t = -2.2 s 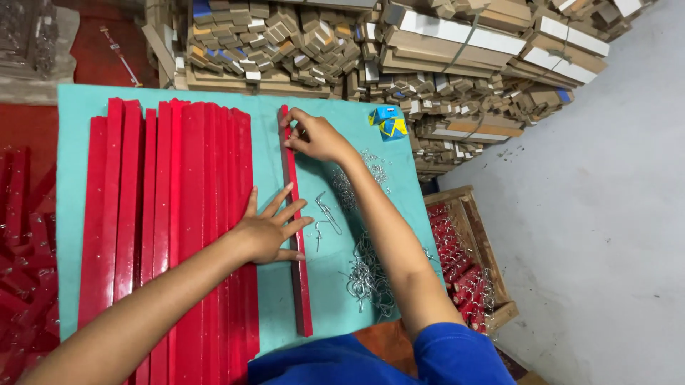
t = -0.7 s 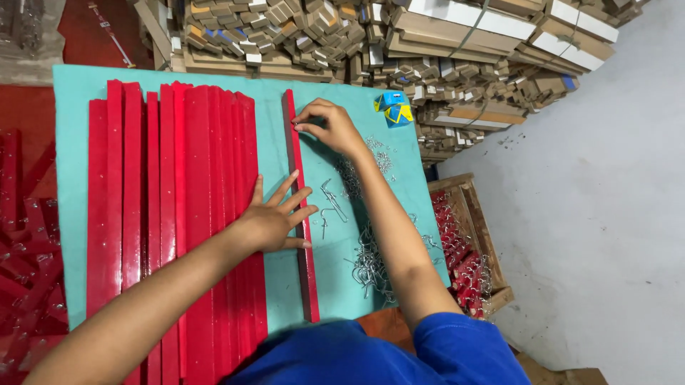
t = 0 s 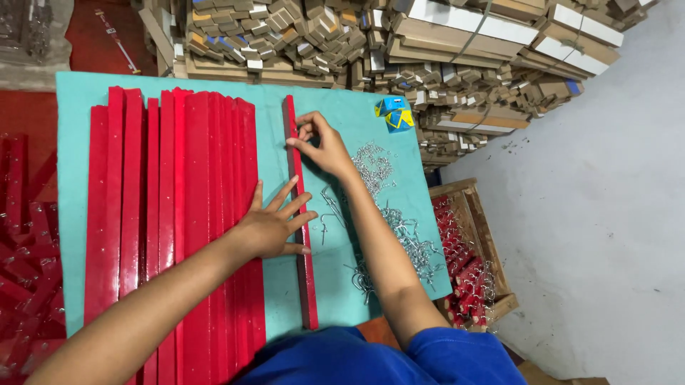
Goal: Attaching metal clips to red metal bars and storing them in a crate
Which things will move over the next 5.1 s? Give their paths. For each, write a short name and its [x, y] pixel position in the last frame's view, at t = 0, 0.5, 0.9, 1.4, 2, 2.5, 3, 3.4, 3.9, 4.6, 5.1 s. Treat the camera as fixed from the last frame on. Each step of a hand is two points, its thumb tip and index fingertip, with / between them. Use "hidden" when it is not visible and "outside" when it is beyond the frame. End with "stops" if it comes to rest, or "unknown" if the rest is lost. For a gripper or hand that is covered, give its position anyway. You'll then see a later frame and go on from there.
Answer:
right hand: [288, 143]/[296, 121] [286, 129]/[293, 134] [293, 134]/[295, 131] [293, 138]/[291, 131] [293, 137]/[293, 131] [288, 131]/[298, 133] [293, 134]/[294, 132] [295, 135]/[291, 123] [298, 129]/[290, 132] [297, 130]/[291, 135] [293, 130]/[297, 134]

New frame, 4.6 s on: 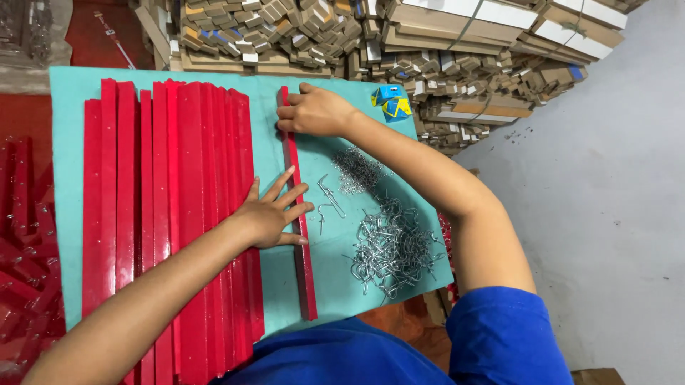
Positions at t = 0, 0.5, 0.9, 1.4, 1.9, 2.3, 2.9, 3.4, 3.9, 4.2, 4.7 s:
long red bar: [298, 201] [297, 201] [294, 198] [294, 186] [296, 185] [293, 172] stops
small metal screw eye: hidden hidden hidden [354, 151] [306, 218] [306, 234] [305, 237] [304, 238] [300, 241] [297, 239] [294, 238]
left hand: [307, 243]/[308, 208] [306, 243]/[306, 210] [306, 249]/[305, 208] [294, 200]/[297, 173] [307, 228]/[307, 177] [301, 210]/[304, 166] [305, 210]/[304, 167] [303, 211]/[305, 168] [299, 210]/[304, 167] [300, 215]/[309, 168] [292, 215]/[304, 169]
right hand: [289, 117]/[283, 123] [286, 119]/[291, 123] [334, 131]/[335, 143] [353, 153]/[356, 151] [313, 216]/[306, 212] [308, 237]/[309, 233] [307, 241]/[310, 244] [306, 242]/[307, 236] [299, 247]/[307, 239] [297, 243]/[310, 241] [304, 242]/[301, 239]

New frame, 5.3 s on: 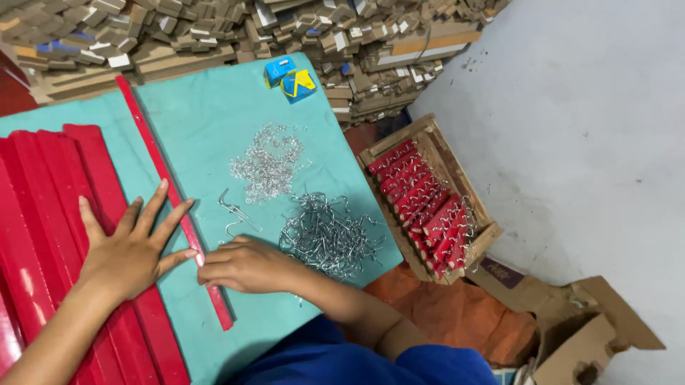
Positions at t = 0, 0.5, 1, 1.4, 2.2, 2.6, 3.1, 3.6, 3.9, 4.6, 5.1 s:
long red bar: [175, 203] [177, 203] [178, 205] [179, 203] [181, 203] [181, 203] [166, 209] [167, 212] [166, 213] [168, 220] [169, 219]
small metal screw eye: [202, 276] [207, 276] [208, 279] [204, 281] [206, 283] [196, 289] [183, 298] stops
bent metal hook: [226, 201] [226, 201] [226, 201] [226, 201] [226, 201] [226, 201] [225, 199] [230, 189] [194, 186] [193, 184] [191, 191]
left hand: [195, 255]/[190, 200] [196, 252]/[192, 200] [197, 252]/[193, 200] [199, 249]/[189, 204] [203, 246]/[191, 201] [204, 248]/[192, 202] [197, 263]/[172, 199] [201, 272]/[162, 191] stops
right hand: [207, 287]/[206, 281] [205, 289]/[202, 272] [202, 280]/[219, 286] [206, 285]/[203, 280] [201, 284]/[210, 281] [209, 279]/[218, 288] [230, 213]/[231, 201] [224, 191]/[234, 181] [183, 198]/[174, 192] [183, 192]/[185, 185] [181, 198]/[180, 190]

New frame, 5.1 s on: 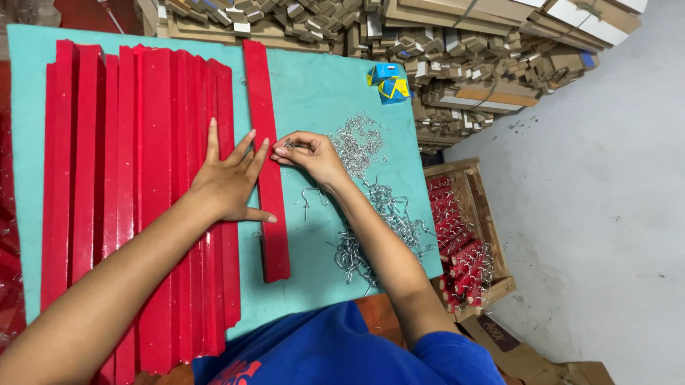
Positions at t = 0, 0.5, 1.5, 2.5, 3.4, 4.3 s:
right hand: [276, 150]/[276, 143] [275, 150]/[274, 143] [270, 160]/[272, 154] [277, 162]/[275, 149] [318, 180]/[316, 163] [347, 223]/[346, 220]

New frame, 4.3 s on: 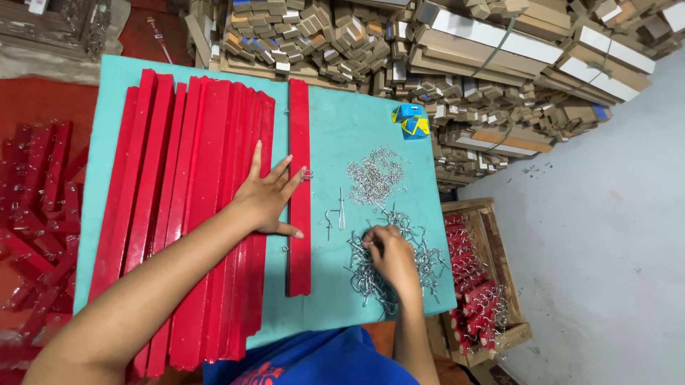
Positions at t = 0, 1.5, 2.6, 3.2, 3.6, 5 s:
bent metal hook: [367, 242] [350, 215] [324, 156] [312, 155] [317, 145] [313, 133]
right hand: [367, 247]/[366, 244] [349, 219]/[360, 217] [322, 158]/[328, 146] [315, 155]/[314, 153] [320, 145]/[320, 143] [314, 133]/[315, 132]

